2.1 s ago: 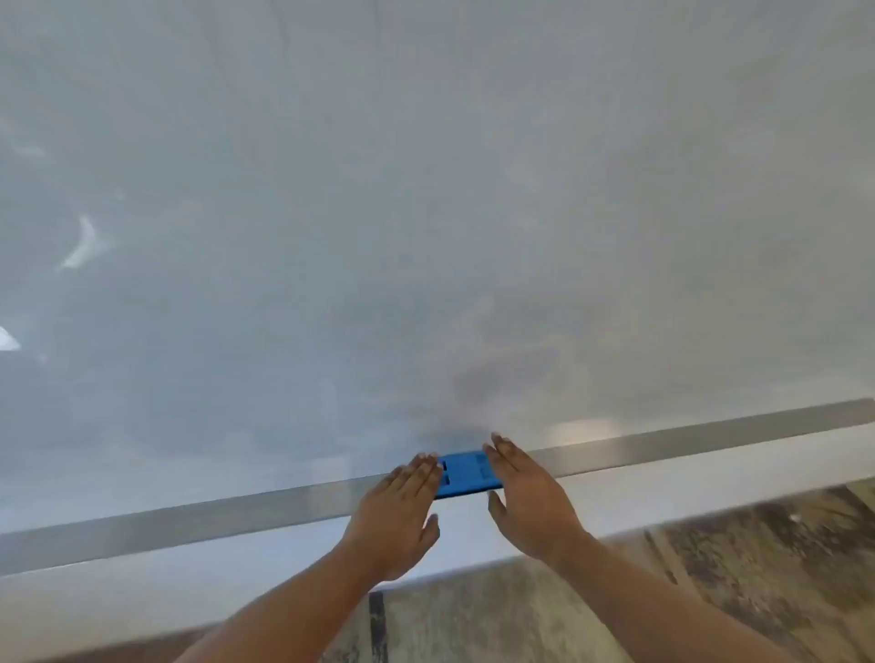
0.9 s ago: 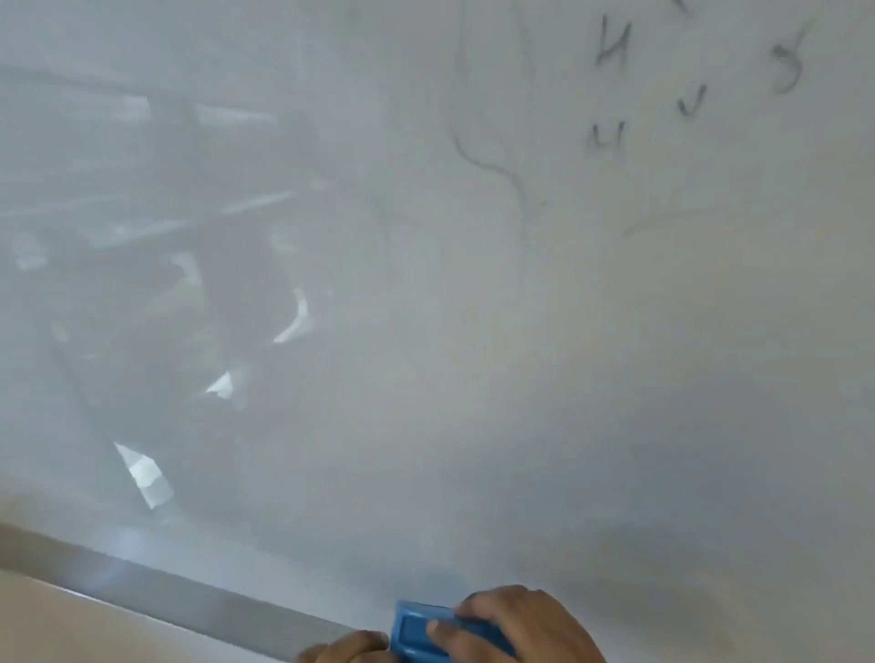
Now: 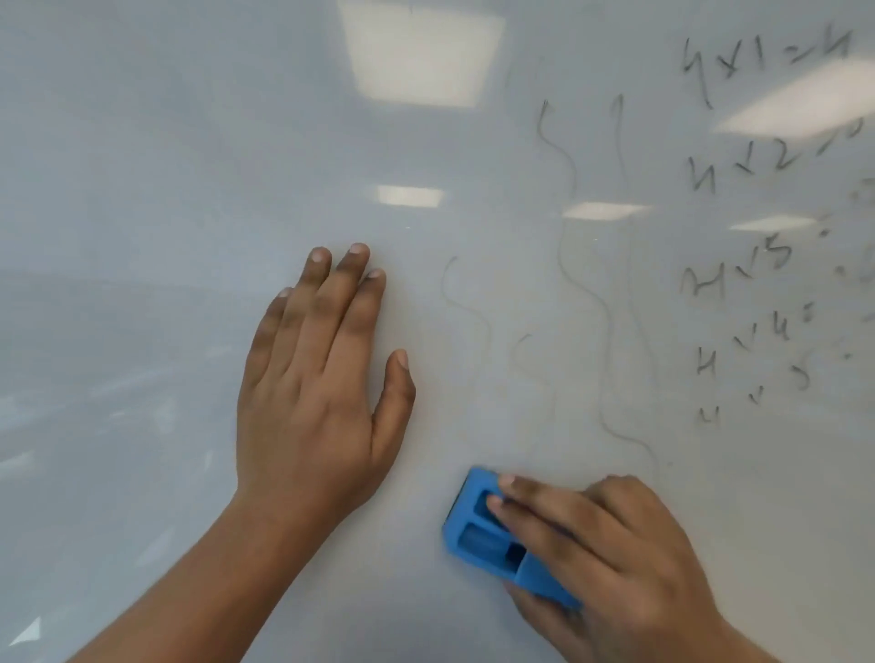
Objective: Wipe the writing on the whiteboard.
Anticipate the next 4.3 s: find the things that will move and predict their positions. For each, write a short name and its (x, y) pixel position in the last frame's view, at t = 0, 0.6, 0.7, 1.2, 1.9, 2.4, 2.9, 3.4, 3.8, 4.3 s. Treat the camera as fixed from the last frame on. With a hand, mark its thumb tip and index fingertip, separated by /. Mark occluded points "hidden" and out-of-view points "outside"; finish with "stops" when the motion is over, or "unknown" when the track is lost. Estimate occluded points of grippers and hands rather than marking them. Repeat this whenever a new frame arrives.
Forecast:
blue whiteboard eraser: (526, 544) (485, 546) (488, 391) (507, 499) (490, 211) (392, 79) (600, 210) (682, 443) (730, 575) (781, 568)
left hand: (384, 344)/(364, 264) (365, 343)/(361, 266) (357, 343)/(361, 267) (353, 344)/(362, 272) (403, 316)/(380, 236) (413, 328)/(388, 247) (397, 348)/(391, 262) (534, 406)/(538, 331) (535, 405)/(534, 333) (542, 403)/(535, 333)
right hand: (506, 537)/(493, 480) (468, 531)/(450, 511) (468, 415)/(458, 357) (547, 538)/(528, 519) (493, 265)/(462, 203) (396, 119)/(366, 54) (594, 243)/(577, 195) (683, 461)/(643, 440) (746, 575)/(697, 575) (790, 596)/(738, 571)

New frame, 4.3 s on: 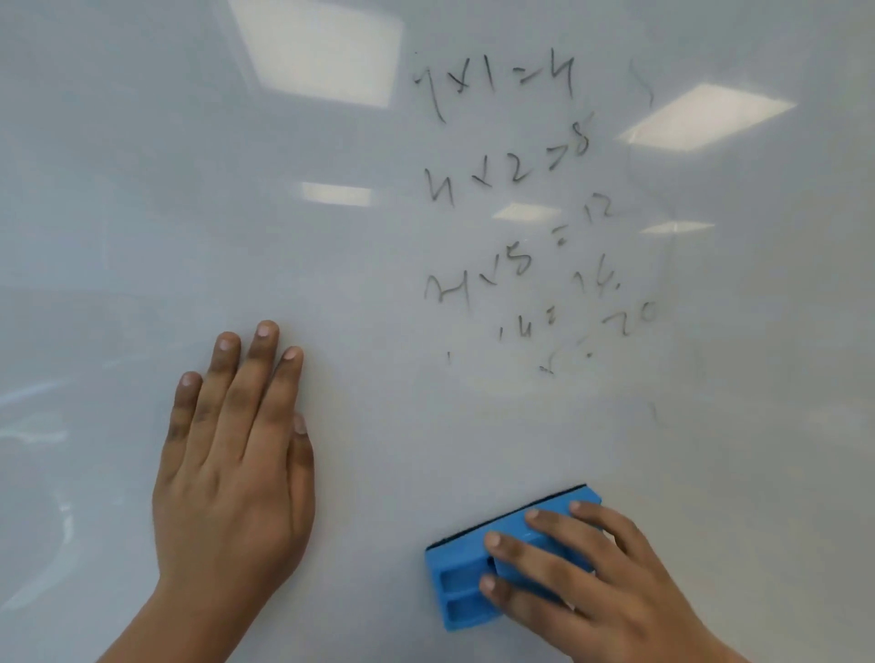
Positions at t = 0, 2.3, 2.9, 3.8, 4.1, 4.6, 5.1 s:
blue whiteboard eraser: (514, 556) (703, 409) (482, 422) (609, 364) (644, 357) (701, 269) (693, 281)
left hand: (283, 415)/(276, 343) (357, 480)/(335, 409) (320, 408)/(280, 319) (326, 410)/(285, 324) (329, 409)/(286, 326) (317, 369)/(294, 296) (329, 407)/(286, 323)
right hand: (521, 582)/(486, 563) (673, 440)/(693, 394) (491, 450)/(483, 398) (600, 392)/(610, 336) (620, 389)/(641, 338) (681, 294)/(703, 249) (664, 302)/(702, 252)

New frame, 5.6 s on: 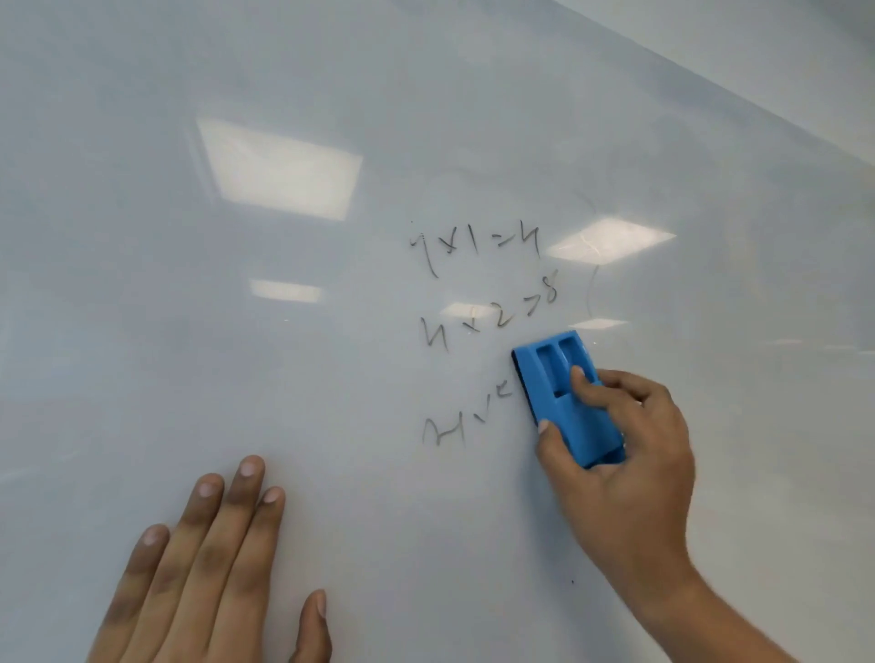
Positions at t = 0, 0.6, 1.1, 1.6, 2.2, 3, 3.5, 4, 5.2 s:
blue whiteboard eraser: (570, 401) (580, 388) (654, 377) (649, 401) (598, 336) hidden hidden (463, 393) (540, 191)
left hand: (317, 578)/(274, 481) (310, 583)/(269, 481) (323, 574)/(280, 474) (338, 559)/(294, 463) (338, 569)/(294, 469) unknown
right hand: (547, 425)/(568, 376) (571, 419)/(584, 377) (648, 396)/(669, 361) (623, 420)/(640, 386) (584, 350)/(604, 317) unknown

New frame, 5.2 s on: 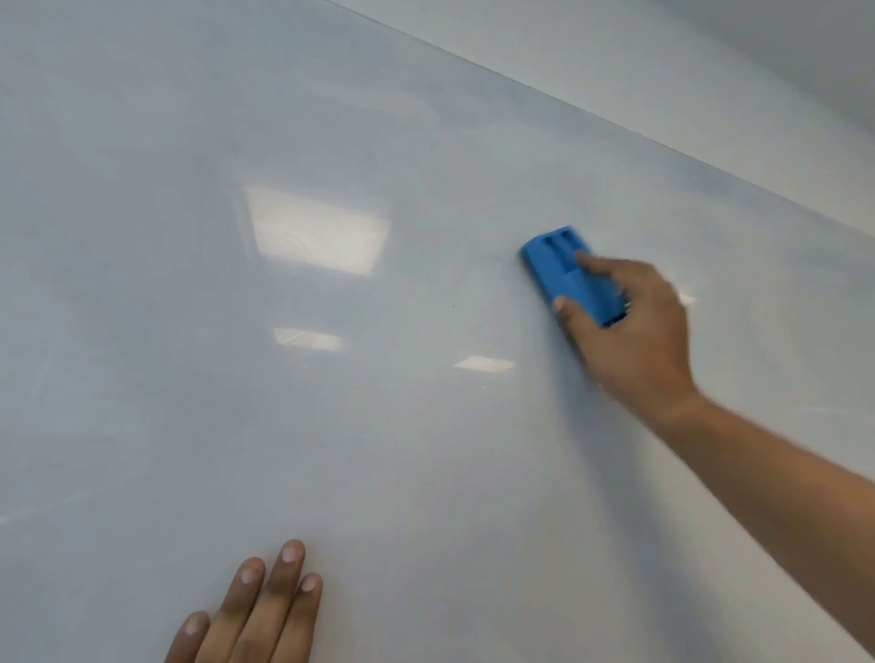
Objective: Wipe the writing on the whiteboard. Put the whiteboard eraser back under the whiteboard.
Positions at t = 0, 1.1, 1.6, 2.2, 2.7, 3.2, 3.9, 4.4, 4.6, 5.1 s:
blue whiteboard eraser: (574, 279) hidden (355, 291) (492, 591) (648, 616) (639, 648) outside (418, 435) (341, 276) outside

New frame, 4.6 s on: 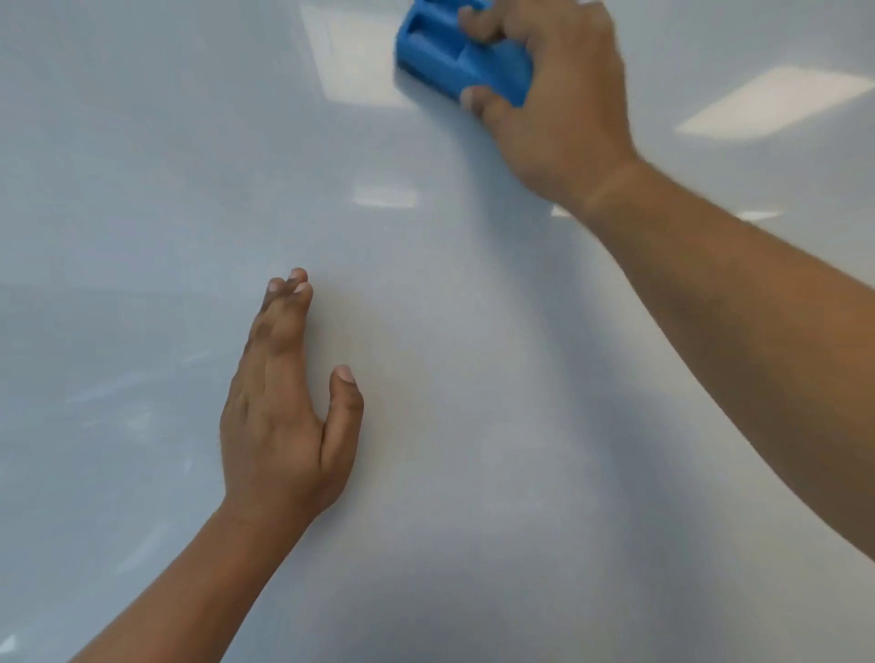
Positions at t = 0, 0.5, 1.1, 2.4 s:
blue whiteboard eraser: (468, 52) (439, 580) outside outside
left hand: (332, 362)/(296, 281) (390, 536)/(351, 435) outside outside
right hand: (461, 90)/(468, 34) (448, 593)/(424, 574) outside outside

